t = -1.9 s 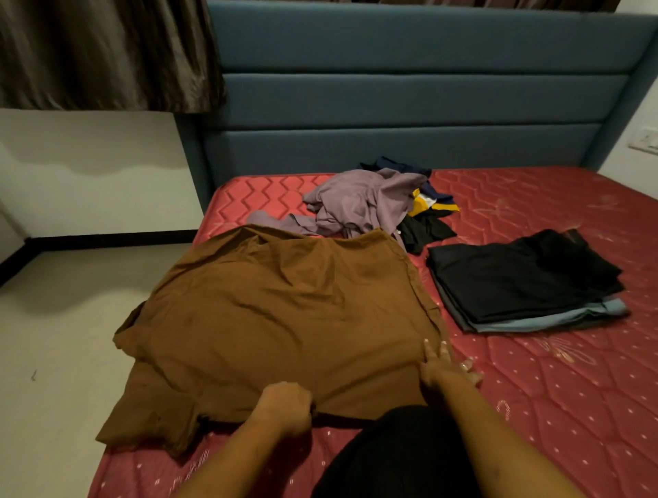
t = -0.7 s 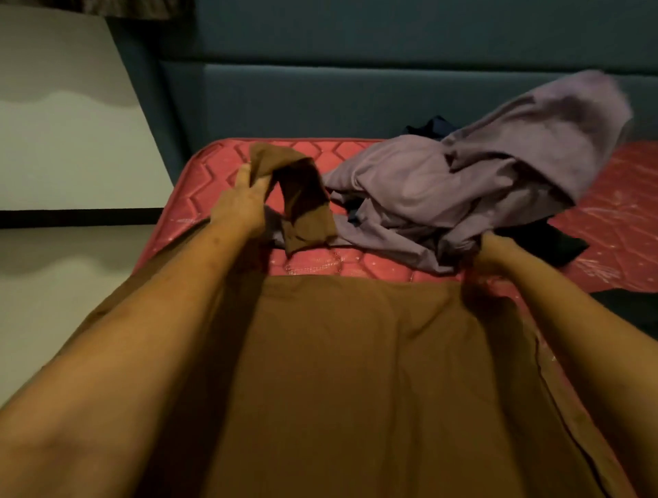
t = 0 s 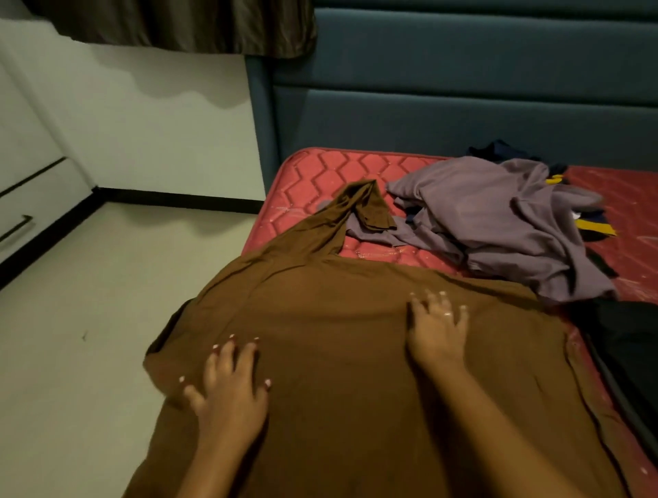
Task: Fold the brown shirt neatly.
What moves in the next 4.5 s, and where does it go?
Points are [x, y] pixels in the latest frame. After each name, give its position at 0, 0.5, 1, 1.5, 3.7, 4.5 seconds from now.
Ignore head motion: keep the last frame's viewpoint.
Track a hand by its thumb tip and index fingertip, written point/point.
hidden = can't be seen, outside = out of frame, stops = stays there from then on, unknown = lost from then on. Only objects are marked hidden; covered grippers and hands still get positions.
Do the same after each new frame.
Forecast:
brown long-sleeved shirt: [350, 375] [363, 463] [350, 478] [336, 428] [355, 408] [373, 422]
left hand: [264, 371]/[248, 333] outside outside outside/[202, 476] outside outside
right hand: [416, 315]/[414, 290] outside outside [256, 497]/[266, 456] outside/[549, 488] outside

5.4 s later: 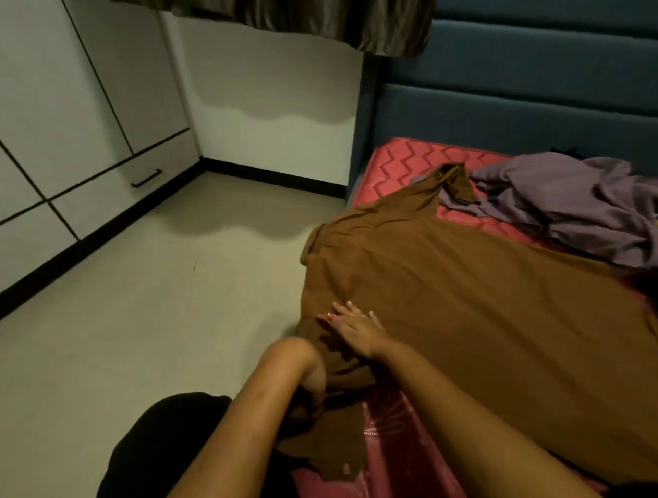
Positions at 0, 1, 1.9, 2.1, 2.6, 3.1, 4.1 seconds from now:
brown long-sleeved shirt: [458, 308] [468, 327] [465, 282] [460, 280] [441, 288] [472, 293] [491, 283]
left hand: [322, 406]/[310, 384] [312, 354]/[302, 363] [362, 290]/[330, 254] [369, 304]/[340, 274] [360, 308]/[345, 277] [421, 364]/[416, 342] [535, 343]/[540, 320]
right hand: [328, 317]/[320, 312] [310, 457]/[288, 383] [403, 255]/[412, 242] [387, 287]/[368, 249] [397, 185]/[413, 151] [525, 374]/[518, 365] outside

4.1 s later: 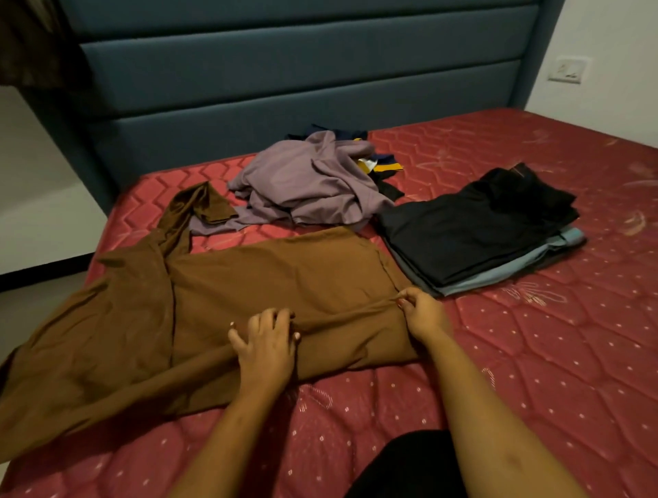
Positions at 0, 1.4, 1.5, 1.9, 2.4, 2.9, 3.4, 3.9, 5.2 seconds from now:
brown long-sleeved shirt: [231, 313] [219, 336] [216, 334] [228, 328] [242, 312] [239, 317] [243, 320] [254, 321] [189, 367]
left hand: [297, 346]/[290, 323] [155, 425]/[174, 389] [101, 413]/[119, 380] [165, 397]/[170, 374] [241, 352]/[236, 313] [309, 360]/[318, 321] [325, 367]/[341, 329] [155, 435]/[161, 395] [67, 464]/[70, 425]
right hand: [399, 299]/[395, 299] [365, 299]/[361, 282] [293, 311]/[285, 295] [236, 372]/[245, 361] [318, 335]/[325, 316] [400, 298]/[411, 284] [427, 317]/[432, 301] [251, 355]/[245, 320] [114, 463]/[104, 432]

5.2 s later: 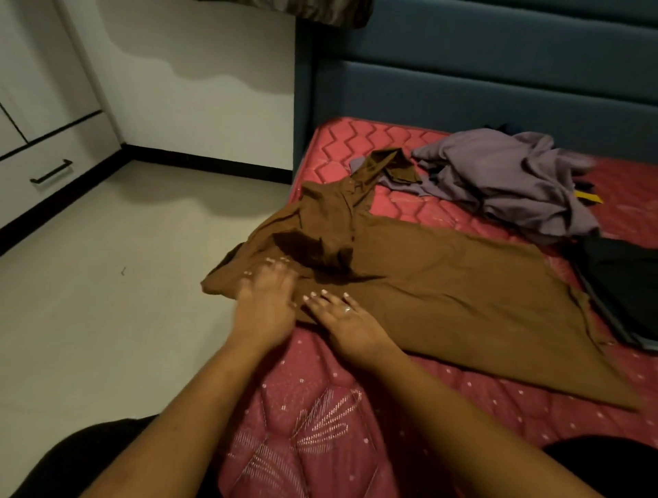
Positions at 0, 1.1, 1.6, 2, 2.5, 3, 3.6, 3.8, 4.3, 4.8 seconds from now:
brown long-sleeved shirt: [401, 287] [428, 295] [445, 306] [430, 298] [444, 305] [416, 298] [413, 294] [411, 285] [418, 294] [427, 305]
left hand: [302, 310]/[303, 285] [487, 376]/[508, 345] [547, 398]/[532, 361] [504, 366]/[486, 330] [358, 338]/[348, 306] [276, 316]/[272, 289] [345, 294]/[343, 266] [348, 304]/[342, 275] [350, 307]/[341, 288] [387, 331]/[384, 329]
right hand: [329, 328]/[315, 303] [649, 401]/[624, 361] [556, 377]/[540, 343] [606, 369]/[612, 345] [370, 335]/[370, 306] [294, 328]/[284, 299] [344, 253]/[361, 220] [342, 244]/[345, 215] [539, 341]/[533, 332] [504, 333]/[487, 306]

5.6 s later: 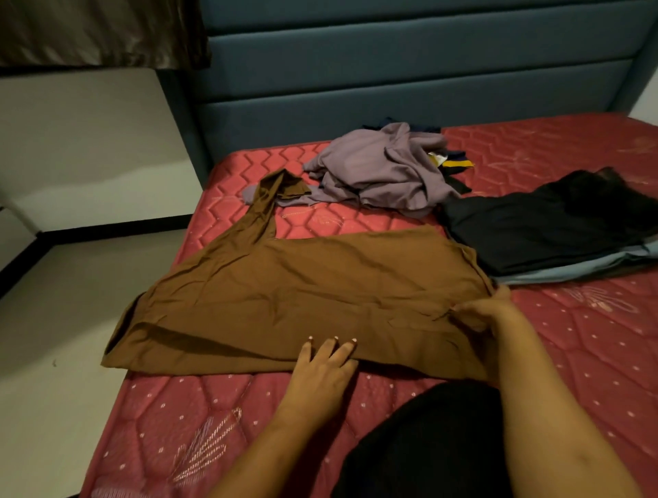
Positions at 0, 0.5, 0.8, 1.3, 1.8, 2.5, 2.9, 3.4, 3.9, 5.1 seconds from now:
brown long-sleeved shirt: [308, 303] [304, 300] [313, 303] [300, 306] [285, 307] [295, 305] [307, 303] [310, 307] [308, 306] [305, 325]
left hand: [336, 400]/[349, 379] [386, 387]/[393, 354] [291, 383]/[296, 341] [162, 369]/[189, 347] [103, 367]/[136, 340] [200, 358]/[193, 330] [328, 330]/[318, 305] [417, 331]/[400, 306] [413, 365]/[397, 317] [301, 382]/[326, 345]
right hand: [450, 310]/[487, 291] [485, 306]/[499, 271] [450, 272]/[449, 238] [232, 342]/[227, 316] [222, 321]/[227, 296] [307, 310]/[308, 286] [329, 335]/[326, 313] [443, 302]/[447, 281] [466, 330]/[478, 301] [503, 371]/[475, 330]

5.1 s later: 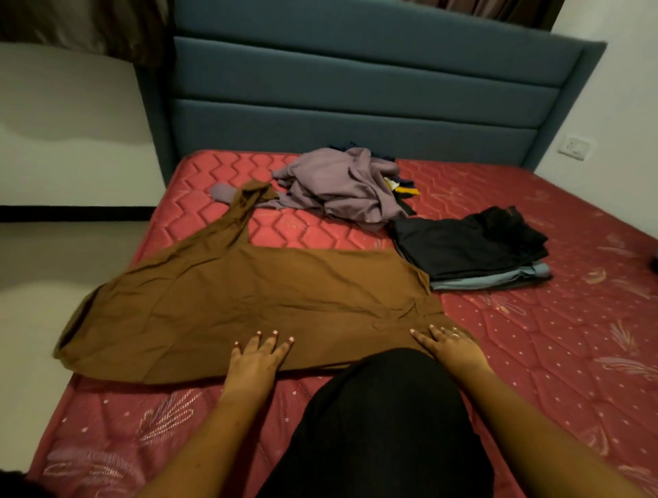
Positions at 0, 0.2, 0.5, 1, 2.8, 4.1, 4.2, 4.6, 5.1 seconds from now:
brown long-sleeved shirt: [272, 308] [268, 312] [272, 314] [246, 303] [293, 307] [262, 317] [262, 322] [268, 326] [277, 329]
left hand: [265, 357]/[291, 326] [236, 378]/[267, 338] [130, 377]/[168, 334] [143, 303]/[159, 280] [284, 281]/[261, 271] [270, 318]/[284, 298] [273, 314]/[287, 290] [343, 308]/[334, 292] [359, 305]/[336, 275]
right hand: [430, 351]/[411, 319] [419, 373]/[418, 333] [270, 343]/[264, 318] [148, 341]/[144, 320] [375, 263]/[380, 251] [423, 307]/[417, 304] [424, 307]/[422, 305] [413, 280]/[423, 289] [436, 282]/[437, 286]

